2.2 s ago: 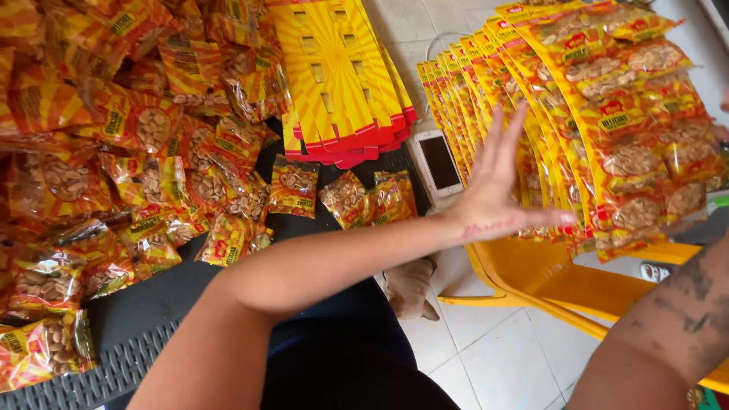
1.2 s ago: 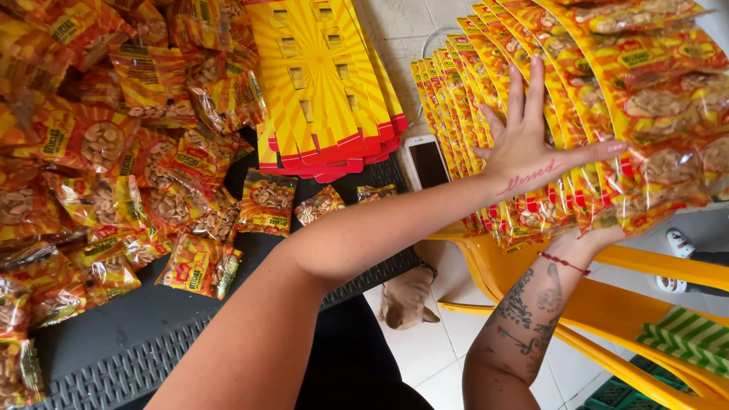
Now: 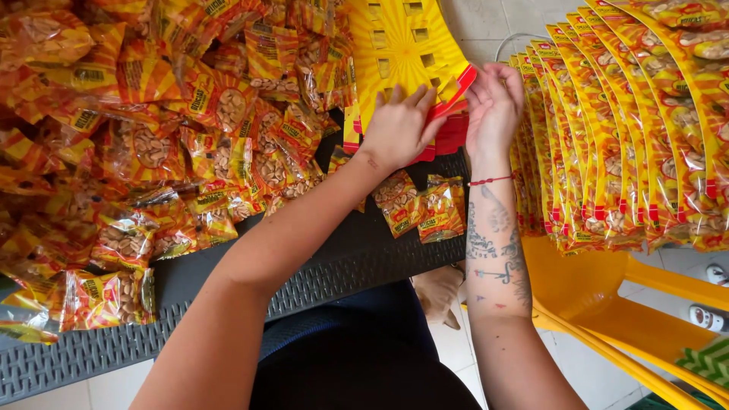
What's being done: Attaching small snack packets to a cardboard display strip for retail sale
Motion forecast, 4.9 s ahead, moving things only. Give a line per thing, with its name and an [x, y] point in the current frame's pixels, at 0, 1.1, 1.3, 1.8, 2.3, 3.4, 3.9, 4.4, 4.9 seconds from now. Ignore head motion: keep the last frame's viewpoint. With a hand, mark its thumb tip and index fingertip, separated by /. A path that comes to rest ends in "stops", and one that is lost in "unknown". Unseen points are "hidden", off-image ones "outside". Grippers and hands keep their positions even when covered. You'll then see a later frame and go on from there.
yellow cardboard display strip: [404, 51] [67, 140] [178, 133] [250, 174] [250, 174] [250, 174] [250, 174] [260, 177] [255, 170]
small orange peanut packet: [284, 223] [284, 223] [288, 227] [312, 269] [245, 279] hidden hidden [252, 305] [252, 305]
small orange peanut packet: [342, 169] [342, 169] [342, 169] [342, 169] [342, 169] [314, 221] [280, 276] [251, 257] [253, 267]
left hand: [446, 120]/[432, 90] [45, 161]/[29, 137] [234, 210]/[229, 176] [302, 269]/[299, 257] [234, 250]/[222, 251] [307, 255]/[297, 226] [286, 275]/[277, 261] [244, 225]/[224, 210] [240, 233]/[199, 201]
right hand: [489, 73]/[489, 71] [313, 190]/[331, 176] [287, 241]/[303, 217] [307, 275]/[324, 242] [260, 244]/[270, 236] [310, 238]/[336, 202] [279, 283]/[287, 269] [267, 223]/[280, 236] [337, 173]/[340, 161]

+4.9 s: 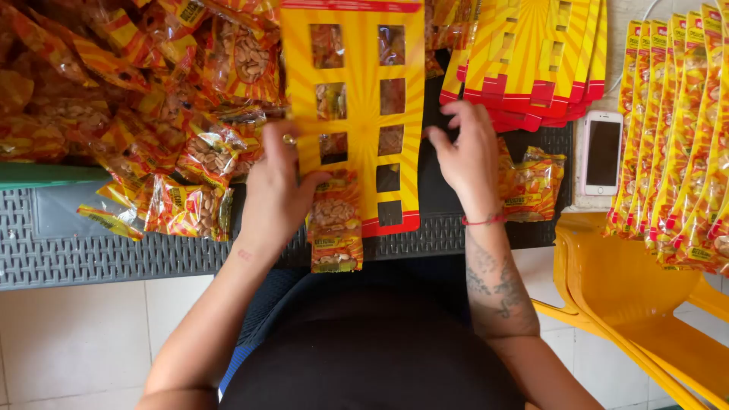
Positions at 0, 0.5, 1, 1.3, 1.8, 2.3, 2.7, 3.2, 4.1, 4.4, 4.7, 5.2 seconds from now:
yellow cardboard display strip: [358, 108] [351, 104] [367, 111] [367, 105] [359, 99] [355, 103] [355, 103] [356, 105] [347, 114] [332, 109] stops
small orange peanut packet: hidden [469, 129] [371, 209] [338, 174] [329, 182] stops
small orange peanut packet: hidden hidden hidden hidden hidden [369, 158] [353, 185] [327, 133] [318, 139] stops
small orange peanut packet: hidden hidden hidden hidden hidden hidden hidden hidden [428, 97] [412, 101] [352, 138] [298, 95]
left hand: [324, 175]/[292, 133] [326, 176]/[285, 143] [366, 191]/[371, 192] [327, 141]/[316, 144] [330, 142]/[288, 118] [359, 148]/[364, 148] [356, 181]/[339, 177] [312, 108]/[297, 108] [318, 114]/[284, 87] [377, 156]/[329, 90] [357, 164]/[334, 152] [284, 68]/[279, 49]
right hand: [434, 127]/[442, 115] [503, 130]/[504, 132] [403, 199]/[415, 183] [359, 143]/[376, 131] [437, 25]/outside [399, 160]/[390, 163] [364, 198]/[372, 178] [342, 101]/[353, 103] [433, 68]/[436, 62] [402, 88]/[409, 86] [367, 120]/[383, 97] [306, 38]/[323, 35]

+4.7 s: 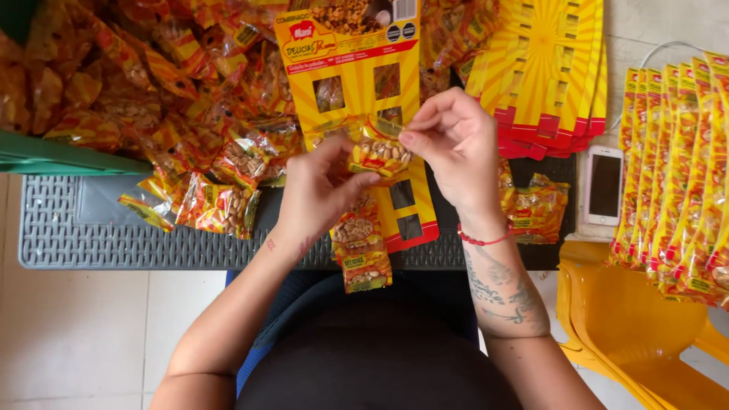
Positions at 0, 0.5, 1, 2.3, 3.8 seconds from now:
small orange peanut packet: [379, 149] [334, 111] [346, 99] stops
small orange peanut packet: hidden hidden [477, 54] [422, 241] [419, 254]
left hand: [379, 175]/[361, 162] [322, 88]/[319, 72] [342, 101]/[320, 84] [424, 256]/[426, 239] [406, 210]/[411, 213]
right hand: [393, 135]/[409, 116] [346, 65]/[361, 62] [467, 58]/[487, 58] [431, 134]/[436, 133] [450, 225]/[471, 204]

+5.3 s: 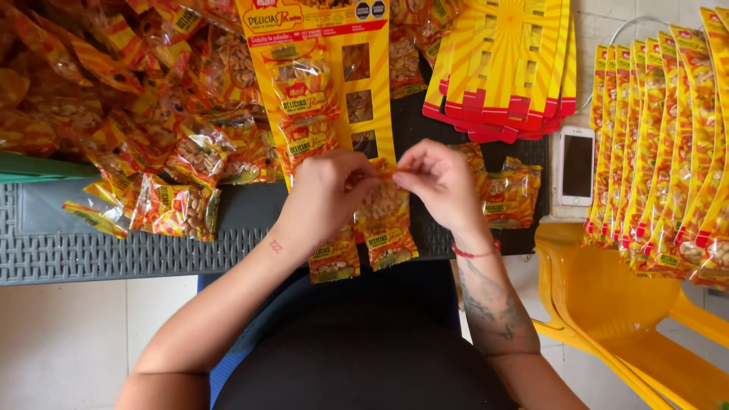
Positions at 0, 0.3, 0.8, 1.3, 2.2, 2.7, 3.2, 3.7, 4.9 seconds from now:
yellow cardboard display strip: [333, 112] [333, 112] [333, 112] [333, 112] [333, 112] [333, 112] [333, 112] [333, 112] [446, 86]
small orange peanut packet: [334, 260] [334, 260] [334, 260] [334, 260] [334, 260] [334, 260] [334, 260] [334, 260] [383, 237]
small orange peanut packet: [329, 219] [329, 219] [329, 219] [329, 219] [329, 219] [329, 219] [329, 219] [329, 219] [383, 197]
small orange peanut packet: [319, 178] [319, 178] [319, 178] [319, 178] [319, 178] [319, 178] [319, 178] [319, 178] [381, 169]
small orange peanut packet: [310, 139] [310, 139] [310, 139] [310, 139] [310, 139] [310, 139] [310, 139] [310, 139] [391, 142]
small orange peanut packet: [302, 87] [302, 87] [302, 87] [302, 87] [302, 87] [302, 87] [302, 87] [302, 87] [385, 75]
small orange peanut packet: [391, 245] [391, 245] [391, 245] [391, 245] [391, 245] [391, 245] [391, 245] [391, 245] [435, 224]
small orange peanut packet: hidden [383, 205] [383, 205] [383, 205] [383, 205] [383, 205] [383, 205] [383, 205] [445, 197]
small orange peanut packet: [383, 196] [377, 165] [377, 165] [377, 165] [377, 165] [377, 165] [377, 165] [377, 165] [468, 165]
small orange peanut packet: [406, 66] [403, 73] [443, 54] [390, 156] hidden hidden [371, 113] [371, 113] [498, 138]
small orange peanut packet: hidden hidden hidden hidden [417, 22] [413, 95] [403, 162] [399, 106] [507, 89]
left hand: [375, 178]/[375, 175] [354, 136]/[356, 133] [393, 145]/[387, 112] [393, 196]/[384, 164] [382, 140]/[389, 104] [383, 104]/[394, 94] [387, 130]/[392, 135] [319, 117]/[311, 108] [360, 59]/[354, 62]
right hand: [389, 175]/[397, 164] [387, 116]/[395, 104] [450, 80]/[437, 82] [410, 134]/[416, 131] [411, 39]/[420, 18] [410, 137]/[401, 151] [406, 157]/[436, 117] [407, 73]/[417, 52] [457, 215]/[480, 146]

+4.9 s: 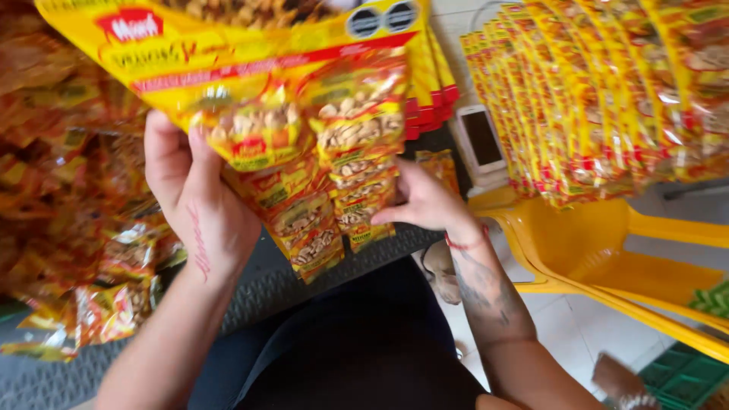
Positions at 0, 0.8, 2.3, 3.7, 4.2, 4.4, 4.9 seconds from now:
yellow cardboard display strip: [302, 120] outside [429, 35] stops
yellow cardboard display strip: [424, 74] [424, 74] [369, 28] [299, 178] [317, 188] [317, 185] [312, 176]
small orange peanut packet: hidden hidden hidden [174, 217] [326, 303] [319, 287] [301, 273]
left hand: [206, 127]/[205, 130] outside [389, 129]/[389, 85] [133, 195]/[138, 193] [319, 283]/[312, 268] [305, 263]/[296, 255] [252, 208]/[233, 176]
right hand: [378, 217]/[374, 153] outside outside [323, 127]/[328, 89] [331, 274]/[336, 280] [325, 255]/[330, 259] [294, 296]/[285, 281]

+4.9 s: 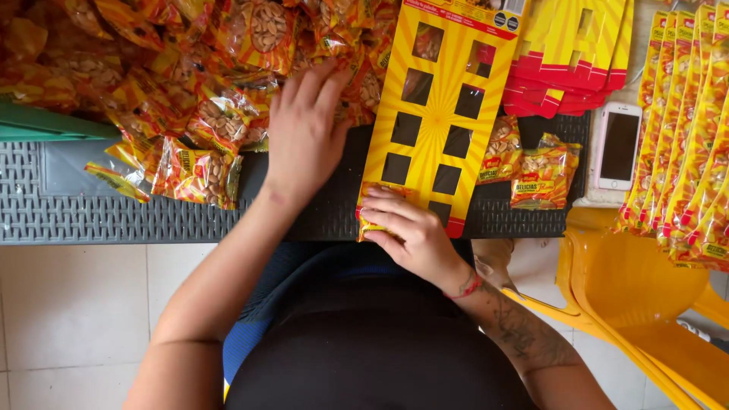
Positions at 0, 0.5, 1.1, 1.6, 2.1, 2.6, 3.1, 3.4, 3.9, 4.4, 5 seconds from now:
yellow cardboard display strip: [439, 114] [438, 107] [438, 107] [440, 99] [443, 93] [441, 94] [443, 99] stops
small orange peanut packet: [380, 214] [379, 229] stops
small orange peanut packet: hidden [315, 114] [390, 194] [380, 179] [390, 187] stops
small orange peanut packet: hidden hidden hidden [354, 17] [398, 122] [394, 139] [395, 143] [393, 152] stops
small orange peanut packet: hidden hidden hidden hidden hidden hidden outside [349, 51] [322, 84] [424, 133] [411, 115]
left hand: [351, 124]/[349, 79] [322, 86]/[333, 82] [386, 171]/[379, 157] [372, 74]/[370, 46] [377, 102]/[375, 109] [372, 68]/[379, 61] [375, 20]/[365, 33] [316, 45]/[333, 38] [303, 87]/[296, 90] [414, 143]/[390, 77] [403, 85]/[401, 81]
right hand: [364, 235]/[361, 216] [407, 178]/[405, 167] [405, 168]/[414, 165] [376, 183]/[387, 181] [413, 133]/[428, 90] [402, 127]/[415, 124] [384, 148]/[405, 145] [382, 127]/[406, 86] [345, 71]/[348, 75] [460, 100]/[460, 107] [429, 85]/[443, 77]

